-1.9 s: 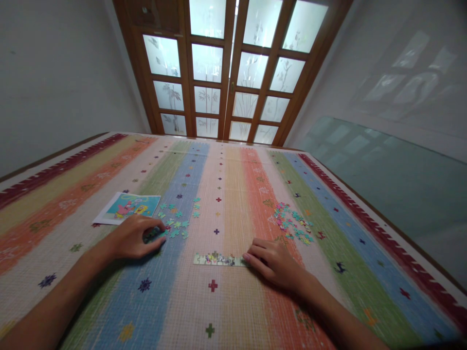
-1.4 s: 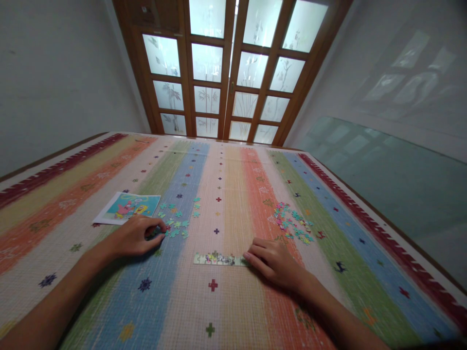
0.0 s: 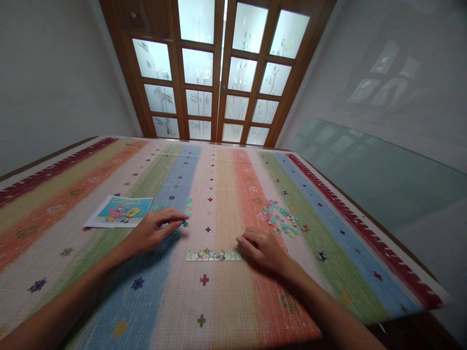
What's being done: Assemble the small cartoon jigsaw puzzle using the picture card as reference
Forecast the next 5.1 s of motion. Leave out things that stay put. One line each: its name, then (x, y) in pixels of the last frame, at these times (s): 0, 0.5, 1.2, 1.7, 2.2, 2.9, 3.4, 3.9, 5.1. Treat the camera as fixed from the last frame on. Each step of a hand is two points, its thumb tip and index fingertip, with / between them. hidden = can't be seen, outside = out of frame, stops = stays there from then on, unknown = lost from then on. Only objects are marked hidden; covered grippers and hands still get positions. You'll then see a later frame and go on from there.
teal jigsaw edge piece: (185, 223) (236, 245) (238, 251) (238, 249) (239, 250) (238, 247) (238, 250) stops
left hand: (181, 223)/(186, 222) (238, 244)/(235, 234) (212, 239)/(214, 237) (184, 251)/(185, 250) (185, 259)/(184, 255) (186, 261)/(185, 256) (186, 258)/(185, 257) (187, 258)/(186, 258) (178, 211)/(180, 208)
right hand: (240, 239)/(247, 253) (235, 247)/(234, 241) (242, 250)/(240, 249) (243, 248)/(239, 248) (241, 248)/(241, 251) (245, 249)/(237, 246) (243, 260)/(234, 250) stops

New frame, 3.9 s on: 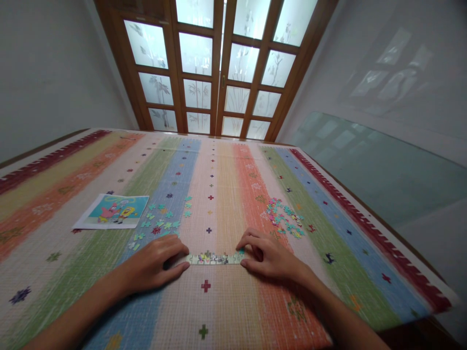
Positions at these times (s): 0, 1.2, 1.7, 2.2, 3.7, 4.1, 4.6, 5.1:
teal jigsaw edge piece: hidden hidden hidden hidden hidden (164, 211) (182, 227) (189, 250)
left hand: (187, 263)/(185, 262) (176, 211)/(179, 208) (153, 210)/(159, 208) (134, 209)/(137, 210) (154, 210)/(155, 206) (163, 209)/(161, 208) (178, 229)/(183, 229) (191, 252)/(191, 253)

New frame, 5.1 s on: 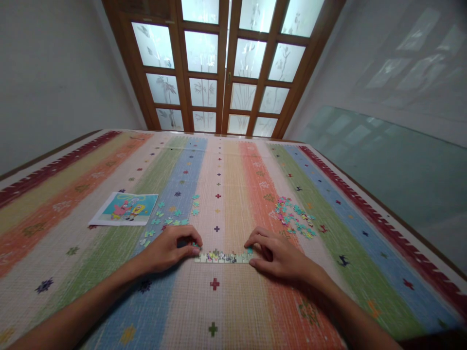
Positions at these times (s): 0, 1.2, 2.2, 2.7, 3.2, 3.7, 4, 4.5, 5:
teal jigsaw edge piece: hidden hidden hidden hidden hidden hidden (178, 213) (205, 232) (226, 265)
left hand: (199, 250)/(200, 251) (200, 244)/(204, 245) (199, 250)/(200, 253) (199, 249)/(201, 252) (183, 223)/(186, 217) (177, 216)/(176, 214) (178, 214)/(175, 214) (202, 232)/(201, 233) (224, 266)/(222, 268)
right hand: (254, 262)/(247, 252) (255, 261)/(247, 252) (254, 258)/(247, 253) (252, 258)/(246, 252) (251, 247)/(248, 247) (265, 235)/(256, 238) (266, 233)/(258, 237) (258, 246)/(248, 248) (244, 280)/(227, 273)

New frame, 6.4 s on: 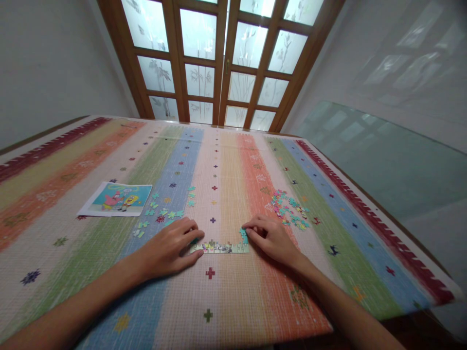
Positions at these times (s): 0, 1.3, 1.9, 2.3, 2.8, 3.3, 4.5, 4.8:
teal jigsaw edge piece: hidden hidden hidden hidden hidden (154, 194) (195, 224) (197, 219)
left hand: (202, 250)/(206, 240) (201, 250)/(206, 241) (201, 250)/(206, 241) (201, 250)/(205, 243) (200, 241)/(201, 233) (153, 194)/(151, 195) (192, 222)/(193, 224) (193, 219)/(195, 220)
right hand: (249, 230)/(242, 232) (248, 230)/(244, 232) (245, 243)/(243, 237) (244, 244)/(244, 245) (245, 243)/(244, 243) (244, 241)/(243, 243) (249, 235)/(243, 238) (249, 236)/(243, 239)

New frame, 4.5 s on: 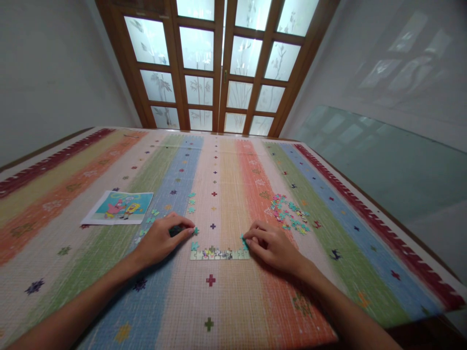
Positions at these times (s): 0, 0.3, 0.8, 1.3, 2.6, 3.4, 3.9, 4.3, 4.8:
teal jigsaw edge piece: (193, 194) (193, 194) (193, 194) (193, 194) (191, 194) (183, 197) (181, 203) (187, 213) (195, 236)
left hand: (192, 228)/(193, 230) (193, 226)/(195, 226) (181, 214)/(183, 214) (172, 215)/(177, 211) (190, 210)/(193, 199) (177, 205)/(180, 199) (179, 204)/(180, 204) (183, 212)/(187, 214) (195, 234)/(197, 231)

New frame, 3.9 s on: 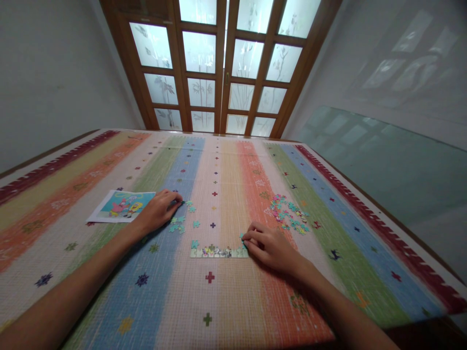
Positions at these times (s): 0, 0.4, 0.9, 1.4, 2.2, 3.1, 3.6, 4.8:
teal jigsaw edge piece: (182, 202) (188, 212) (196, 235) stops
left hand: (180, 203)/(181, 204) (184, 211)/(188, 213) (196, 232)/(198, 230) (196, 233)/(198, 230) (196, 224)/(195, 225) (196, 225)/(196, 229) (196, 227)/(196, 230) (198, 229)/(199, 230)

